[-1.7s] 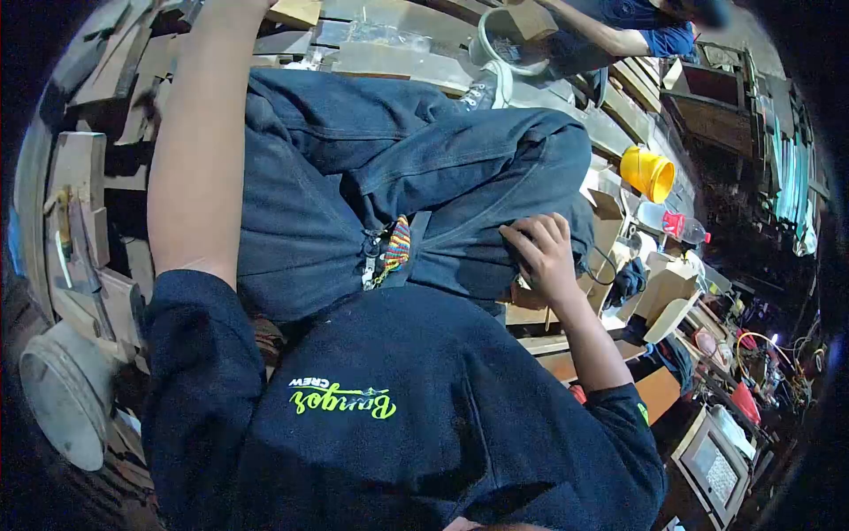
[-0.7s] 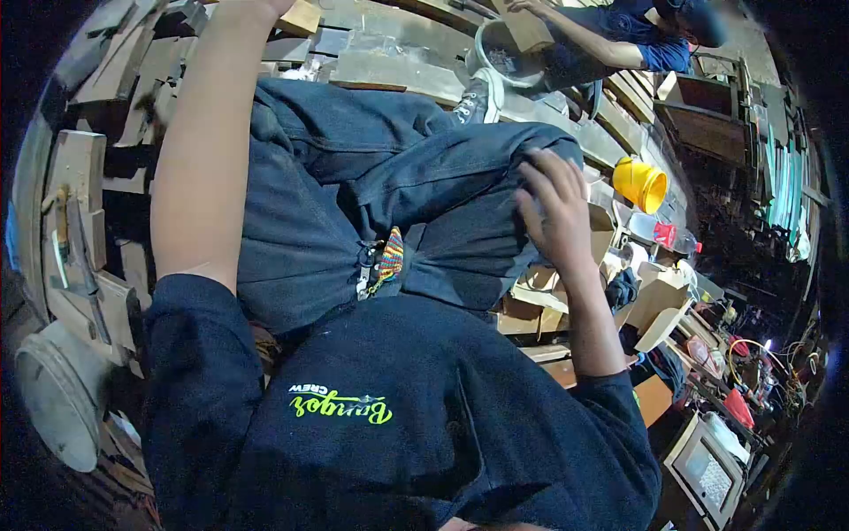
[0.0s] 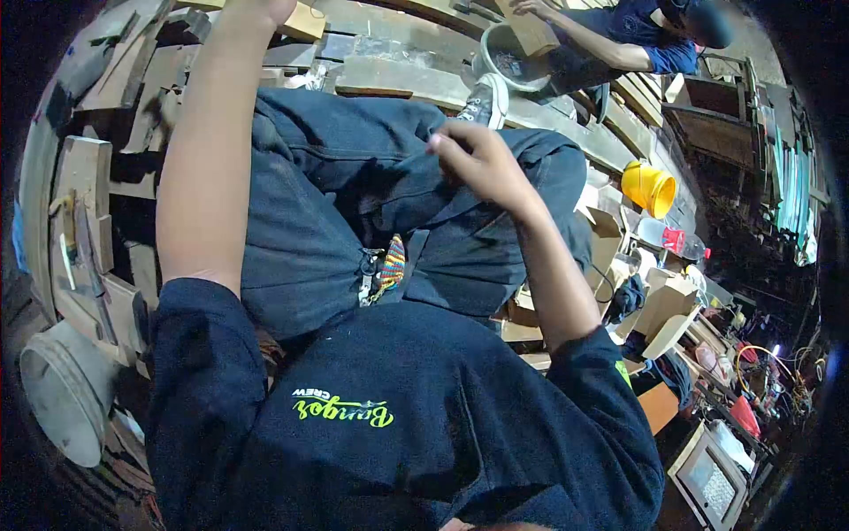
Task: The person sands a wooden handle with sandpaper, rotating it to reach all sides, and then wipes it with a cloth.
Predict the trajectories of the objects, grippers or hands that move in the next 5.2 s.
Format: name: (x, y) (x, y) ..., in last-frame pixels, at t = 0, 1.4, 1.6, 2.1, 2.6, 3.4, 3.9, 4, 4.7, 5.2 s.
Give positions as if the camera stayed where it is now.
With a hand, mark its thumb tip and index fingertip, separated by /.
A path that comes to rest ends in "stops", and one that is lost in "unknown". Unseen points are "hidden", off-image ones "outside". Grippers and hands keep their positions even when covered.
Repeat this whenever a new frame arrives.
light wooden handle: hidden (454, 71) (455, 68) (429, 62) (433, 54) (435, 57) (439, 54) stops
folded purple sandpaper: hidden hidden (433, 30) (426, 22) (424, 3) (450, 33) stops
left hand: outside (461, 11)/(446, 30) (451, 38)/(444, 51) (414, 27)/(424, 10) (426, 30)/(439, 9) (435, 46)/(453, 29) (440, 49)/(453, 28) (441, 49)/(451, 27) stops
right hand: (427, 149)/(429, 158) (511, 72)/(464, 58) (441, 106)/(438, 83) (430, 96)/(440, 92) (440, 94)/(448, 89) (446, 93)/(443, 107) stops

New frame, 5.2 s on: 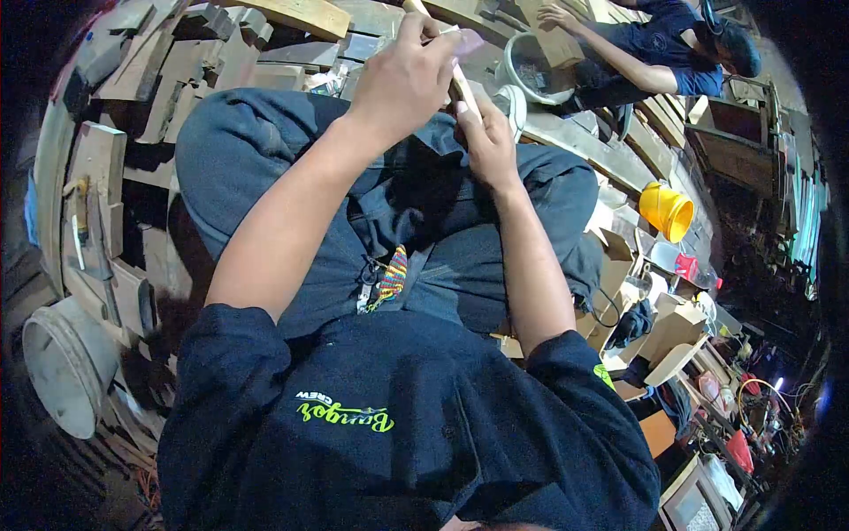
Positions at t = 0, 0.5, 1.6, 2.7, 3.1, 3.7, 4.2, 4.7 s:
light wooden handle: (455, 69) (465, 77) (458, 77) (465, 74) (460, 69) (460, 71) (469, 85) (461, 74)
folded purple sandpaper: (463, 41) (477, 47) (455, 24) (467, 30) (443, 6) (443, 5) (481, 60) (456, 20)
left hand: (450, 58)/(459, 35) (457, 64)/(475, 45) (447, 47)/(463, 26) (449, 54)/(466, 35) (437, 30)/(447, 9) (438, 32)/(449, 9) (457, 66)/(475, 48) (440, 39)/(451, 22)
right hand: (457, 104)/(454, 114) (473, 99)/(453, 123) (476, 104)/(449, 125) (491, 97)/(451, 114) stops

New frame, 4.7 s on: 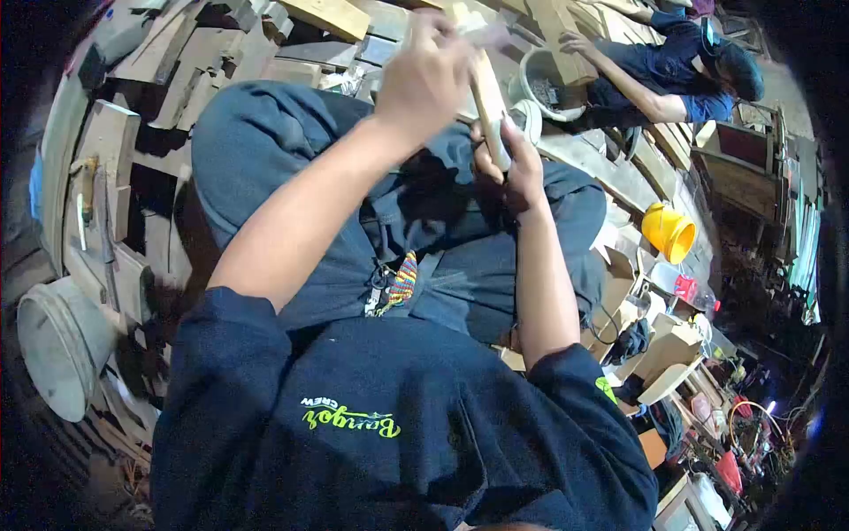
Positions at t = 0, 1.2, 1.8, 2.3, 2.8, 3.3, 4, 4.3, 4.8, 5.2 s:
light wooden handle: (484, 86) (486, 82) (475, 89) (497, 103) (485, 91) (495, 95) (493, 88) (495, 86) (502, 93) (502, 93)
folded purple sandpaper: (486, 33) (474, 14) (467, 30) (510, 79) (487, 34) (506, 69) (499, 40) (502, 49) (521, 76) (507, 61)
left hand: (468, 50)/(480, 35) (464, 48)/(480, 29) (462, 45)/(475, 27) (482, 79)/(504, 64) (474, 58)/(483, 47) (483, 74)/(499, 58) (478, 66)/(492, 48) (486, 70)/(496, 54) (488, 78)/(503, 62) (486, 73)/(495, 47)
right hand: (507, 114)/(470, 133) (514, 115)/(481, 138) (473, 137)/(468, 149) (467, 148)/(466, 139) (471, 151)/(473, 148) (478, 153)/(478, 146) (481, 153)/(478, 144) (484, 152)/(480, 144) (486, 153)/(493, 151) (500, 139)/(492, 140)

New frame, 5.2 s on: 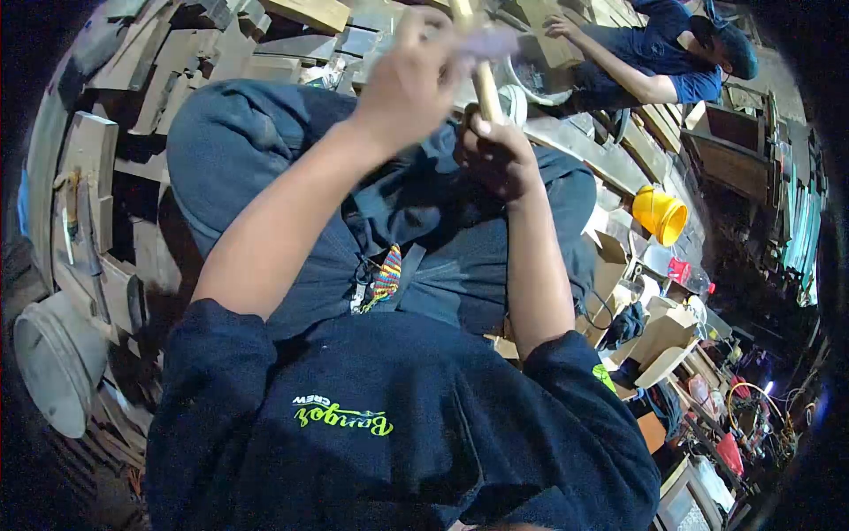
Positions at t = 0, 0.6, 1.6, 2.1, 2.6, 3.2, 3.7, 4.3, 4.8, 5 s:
light wooden handle: (483, 77) (458, 84) (460, 84) (462, 87) (457, 83) stops
folded purple sandpaper: (487, 44) (466, 33) (473, 47) (486, 67) (477, 43) (474, 46) stops
left hand: (465, 56)/(474, 30) (444, 50)/(449, 25) (463, 62)/(451, 42) (479, 76)/(475, 77) (471, 58)/(469, 58) stops
right hand: (482, 125)/(474, 126) (463, 111)/(447, 122) (454, 110)/(438, 119) (451, 111)/(437, 119) (574, 170)/(569, 160) (567, 198)/(568, 167) (530, 223)/(538, 186) (583, 179)/(580, 162) (572, 173)/(563, 162) (570, 173)/(563, 163)

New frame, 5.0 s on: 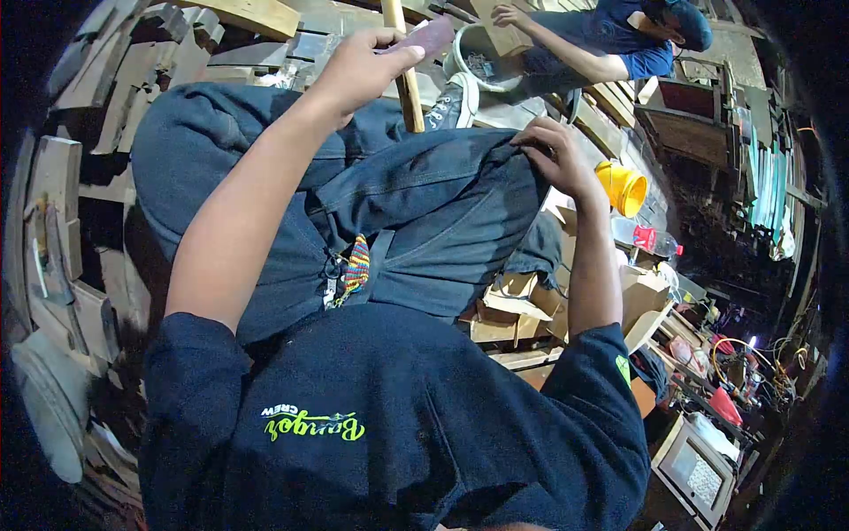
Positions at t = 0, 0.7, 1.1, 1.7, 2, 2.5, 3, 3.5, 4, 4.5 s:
light wooden handle: (406, 74) (406, 75) (410, 78) (423, 92) (418, 85) (422, 91) (435, 107) (415, 83) (431, 93) (422, 86)
folded purple sandpaper: (426, 38) (426, 36) (429, 32) (445, 51) (440, 47) (432, 42) (438, 64) (437, 55) (436, 47) (439, 56)
left hand: (424, 52)/(420, 53) (423, 49)/(420, 48) (411, 52)/(415, 50) (431, 56)/(435, 60) (413, 41)/(422, 17) (423, 60)/(434, 36) (436, 70)/(447, 62) (414, 40)/(424, 25) (429, 57)/(435, 44) (422, 52)/(429, 38)
right hand: (527, 150)/(518, 141) (539, 146)/(536, 119) (579, 137)/(574, 138) (412, 107)/(422, 72) (405, 112)/(416, 83) (406, 113)/(420, 76) (415, 110)/(425, 75) stops

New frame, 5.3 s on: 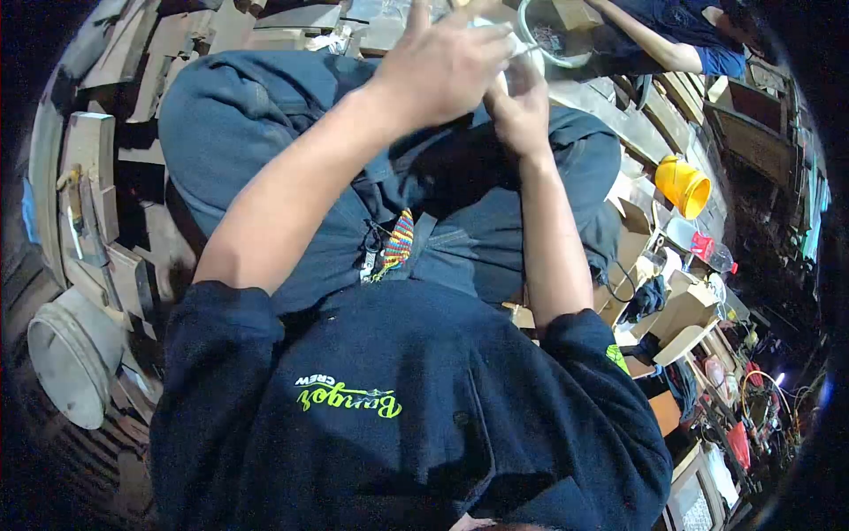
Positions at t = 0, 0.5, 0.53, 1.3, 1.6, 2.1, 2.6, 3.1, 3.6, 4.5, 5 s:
light wooden handle: (499, 82) (480, 52) (481, 53) (496, 80) (492, 71) (485, 54) (496, 78) (482, 50) (493, 74) (492, 68) (481, 46)
folded purple sandpaper: (504, 37) (503, 37) (503, 37) (500, 37) (488, 19) (493, 28) (498, 36) (499, 37) (499, 37) (493, 21) hidden
left hand: (490, 45)/(499, 24) (475, 9)/outside (477, 13)/outside (487, 39)/(494, 23) (487, 32)/(487, 14) (478, 21)/(477, 4) (489, 43)/(497, 22) (476, 13)/outside (482, 46)/(491, 26) (489, 25)/(490, 5) (485, 3)/outside
right hand: (474, 76)/(487, 39) (471, 83)/(483, 42) (471, 82)/(482, 41) (469, 79)/(480, 40) (469, 83)/(478, 41) (469, 81)/(480, 47) (471, 77)/(483, 40) (473, 80)/(483, 41) (473, 78)/(480, 43) (475, 79)/(474, 47) (477, 78)/(469, 50)

